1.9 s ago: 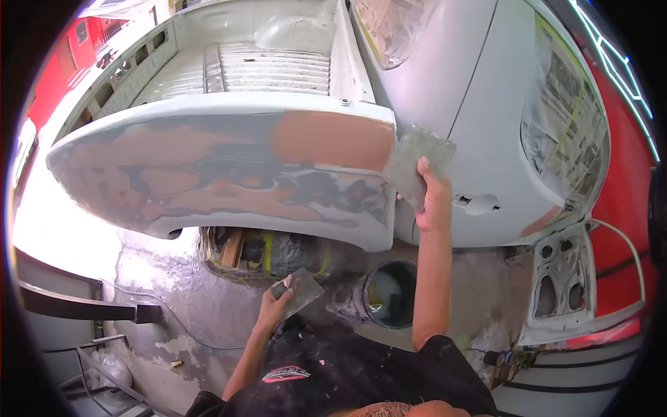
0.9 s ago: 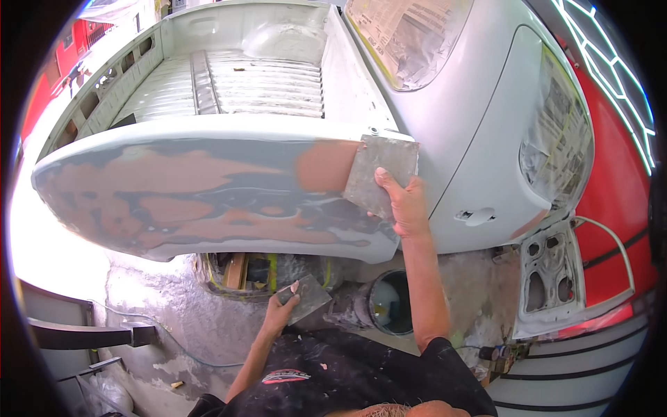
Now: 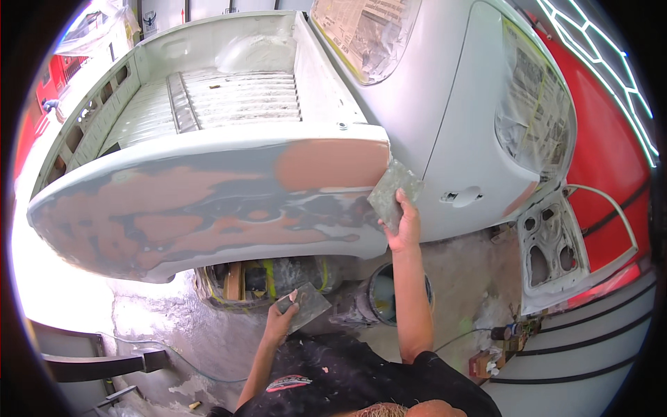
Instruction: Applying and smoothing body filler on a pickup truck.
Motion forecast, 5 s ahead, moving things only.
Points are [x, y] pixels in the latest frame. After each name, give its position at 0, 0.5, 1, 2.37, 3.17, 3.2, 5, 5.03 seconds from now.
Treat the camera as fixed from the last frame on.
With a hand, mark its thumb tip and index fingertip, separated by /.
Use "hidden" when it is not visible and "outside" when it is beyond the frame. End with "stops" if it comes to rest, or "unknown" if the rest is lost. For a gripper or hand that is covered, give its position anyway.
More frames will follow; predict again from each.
light gray metal filler spreader: [394, 193] [385, 182] [400, 180] [391, 186] [387, 178] [387, 177] [383, 328] [385, 327]
dark gray metal filler spreader: [303, 306] [301, 307] [299, 306] [293, 309] [293, 304] [293, 304] [368, 341] [369, 340]
left hand: [299, 307]/[299, 295] [295, 307]/[297, 295] [293, 308]/[294, 296] [287, 309]/[287, 297] [286, 305]/[286, 293] [286, 305]/[286, 293] [291, 370]/[269, 367] [288, 368]/[264, 364]
right hand: [402, 190]/[395, 186] [392, 177]/[382, 172] [410, 173]/[400, 167] [395, 182]/[392, 175] [389, 172]/[386, 167] [389, 171]/[386, 167] [384, 331]/[379, 328] [386, 330]/[380, 326]

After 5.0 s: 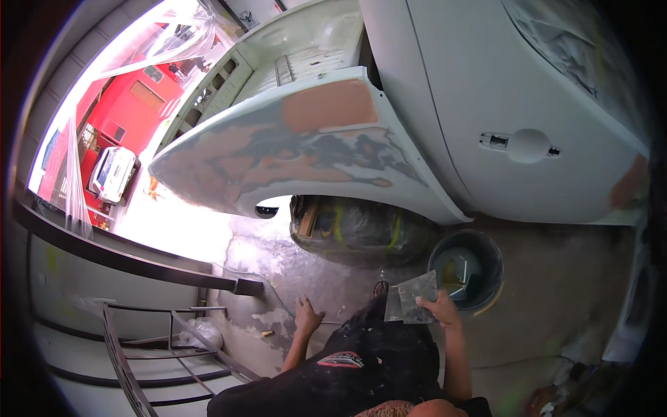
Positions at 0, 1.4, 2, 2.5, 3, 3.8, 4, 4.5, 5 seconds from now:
light gray metal filler spreader: [419, 297] [439, 274] [434, 271] [432, 275] [424, 298] [451, 342] [462, 357] [474, 396] [490, 389]
dark gray metal filler spreader: [396, 303] [420, 267] [415, 267] [415, 267] [407, 287] [443, 328] [457, 341] [472, 382] [490, 374]
left hand: [326, 307]/[309, 296] [386, 188]/[403, 155] [379, 161]/[338, 125] [345, 158]/[307, 135] [421, 248]/[428, 238] [372, 364]/[394, 374] [352, 392]/[365, 400] unknown
right hand: [417, 301]/[416, 295] [439, 272]/[439, 262] [433, 270]/[433, 262] [432, 273]/[433, 265] [426, 295]/[429, 287] [453, 342]/[455, 332] [466, 356]/[467, 346] [469, 398]/[470, 391] [491, 391]/[490, 385]

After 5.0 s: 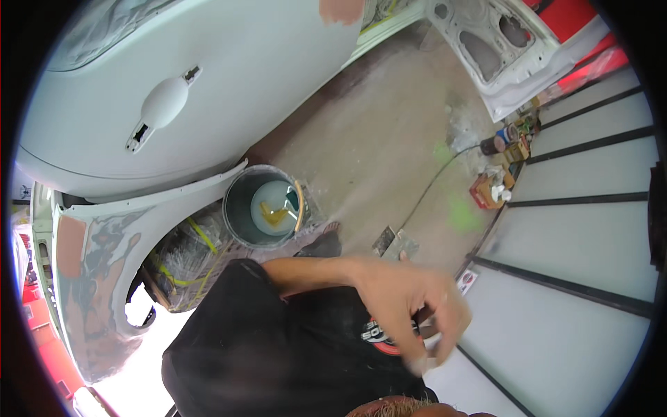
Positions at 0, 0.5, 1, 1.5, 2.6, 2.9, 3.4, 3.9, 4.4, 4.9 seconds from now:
light gray metal filler spreader: [401, 249] [430, 244] [480, 238] [503, 196] [536, 158] [542, 137] [534, 115] [532, 105] [535, 120] [531, 106]
dark gray metal filler spreader: [385, 241] [419, 227] [464, 200] [496, 181] hidden hidden [526, 106] [523, 99] [528, 112] [525, 100]
left hand: [420, 365]/[450, 368] [540, 272]/[581, 335] [530, 228]/[523, 231] [516, 188]/[513, 186] [560, 140]/[558, 140] [558, 125]/[553, 123] [551, 116]/[547, 115] [547, 108]/[543, 106] [511, 105]/[508, 110] [503, 83]/[502, 87]
right hand: [402, 251]/[397, 246] [436, 244]/[432, 237] [484, 240]/[478, 231] [509, 192]/[503, 189] [538, 154]/[531, 153] [544, 134]/[538, 134] [535, 110]/[529, 110] [533, 103]/[528, 102] [537, 118]/[534, 119] [534, 106]/[530, 108]

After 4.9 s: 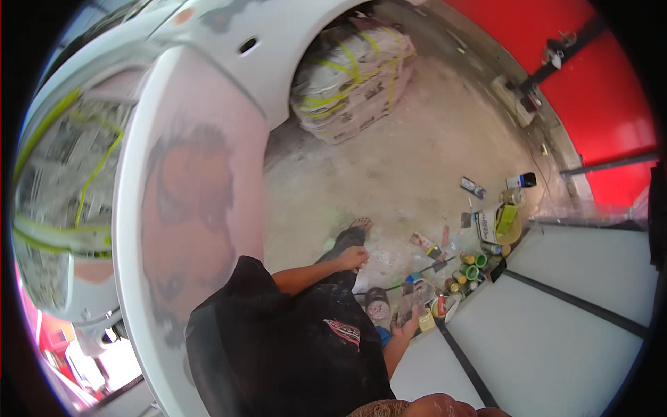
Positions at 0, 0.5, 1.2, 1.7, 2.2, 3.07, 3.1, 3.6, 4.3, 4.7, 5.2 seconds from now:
light gray metal filler spreader: [414, 303] [416, 272] [415, 294] [411, 273] [418, 266] [427, 249] [427, 249] [389, 251] [394, 268] [393, 299] [409, 300]
dark gray metal filler spreader: [407, 289] [409, 251] [417, 273] [419, 256] [429, 250] [445, 250] [445, 251] [403, 260] [407, 277] [406, 301] [422, 295]
left hand: [367, 258]/[366, 261] [368, 273]/[363, 269] [387, 284]/[366, 265] [391, 255]/[375, 237] [403, 257]/[394, 232] [446, 230]/[451, 212] [446, 231]/[450, 213] [432, 224]/[440, 216] [420, 265]/[418, 256] [405, 304]/[401, 300] [419, 299]/[414, 301]
right hand: [415, 308]/[413, 303] [422, 266]/[419, 263] [421, 292]/[417, 289] [416, 275]/[410, 272] [423, 269]/[417, 265] [430, 253]/[429, 249] [429, 254]/[429, 249] [391, 256]/[389, 252] [393, 268]/[391, 264] [393, 301]/[394, 300] [410, 300]/[411, 301]

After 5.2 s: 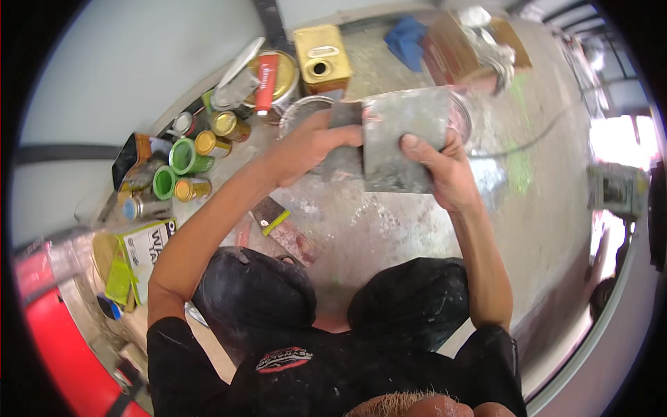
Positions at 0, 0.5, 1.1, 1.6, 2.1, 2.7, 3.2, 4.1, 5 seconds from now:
light gray metal filler spreader: [406, 141] [435, 113] [467, 192] [476, 172] [454, 180] [532, 142] [502, 148] [430, 197] [441, 206]
dark gray metal filler spreader: [343, 141] [364, 118] [433, 247] [401, 151] [382, 159] [414, 128] [396, 173] [402, 166] [395, 181]
left hand: [364, 133]/[376, 123] [356, 124]/[366, 117] [445, 261]/[463, 156] [349, 113]/[448, 75] [336, 65]/[463, 101] [403, 92]/[403, 73] [366, 89]/[459, 106] [310, 166]/[464, 82] [364, 130]/[456, 118]
right hand: [408, 141]/[399, 132] [436, 108]/[430, 95] [448, 210]/[445, 183] [458, 182]/[455, 154] [431, 192]/[426, 166] [537, 141]/[525, 114] [496, 149]/[497, 124] [408, 210]/[406, 196] [427, 201]/[423, 183]

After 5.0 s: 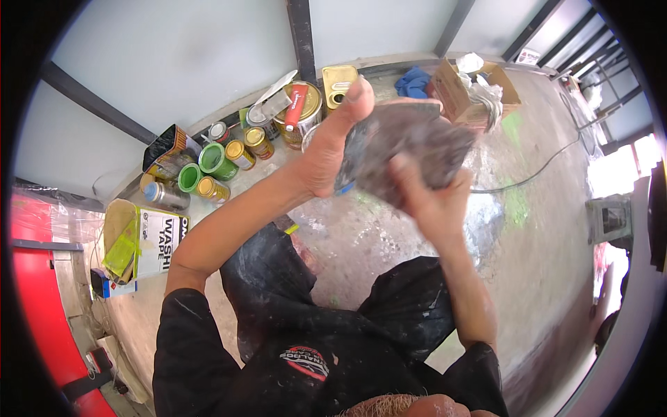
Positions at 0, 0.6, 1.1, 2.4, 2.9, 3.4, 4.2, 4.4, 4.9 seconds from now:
light gray metal filler spreader: [415, 164] [458, 128] [463, 136] [440, 137] [400, 151] [474, 116] [402, 64] [361, 40] [350, 58]
dark gray metal filler spreader: [373, 127] [398, 106] [387, 137] [356, 122] [349, 200] [348, 183] [343, 171] [353, 160] [431, 149]
left hand: [346, 63]/[419, 102] [380, 97]/[386, 83] [409, 142]/[405, 120] [350, 111]/[374, 109] [356, 135]/[362, 147] [384, 120]/[380, 131] [370, 78]/[366, 118] [353, 64]/[350, 107] [323, 37]/[339, 44]
right hand: [402, 157]/[400, 149] [465, 119]/[460, 110] [458, 128]/[454, 120] [429, 132]/[422, 118] [393, 162]/[390, 154] [506, 129]/[470, 109] [490, 128]/[428, 122] [418, 159]/[376, 150] [459, 141]/[450, 141]

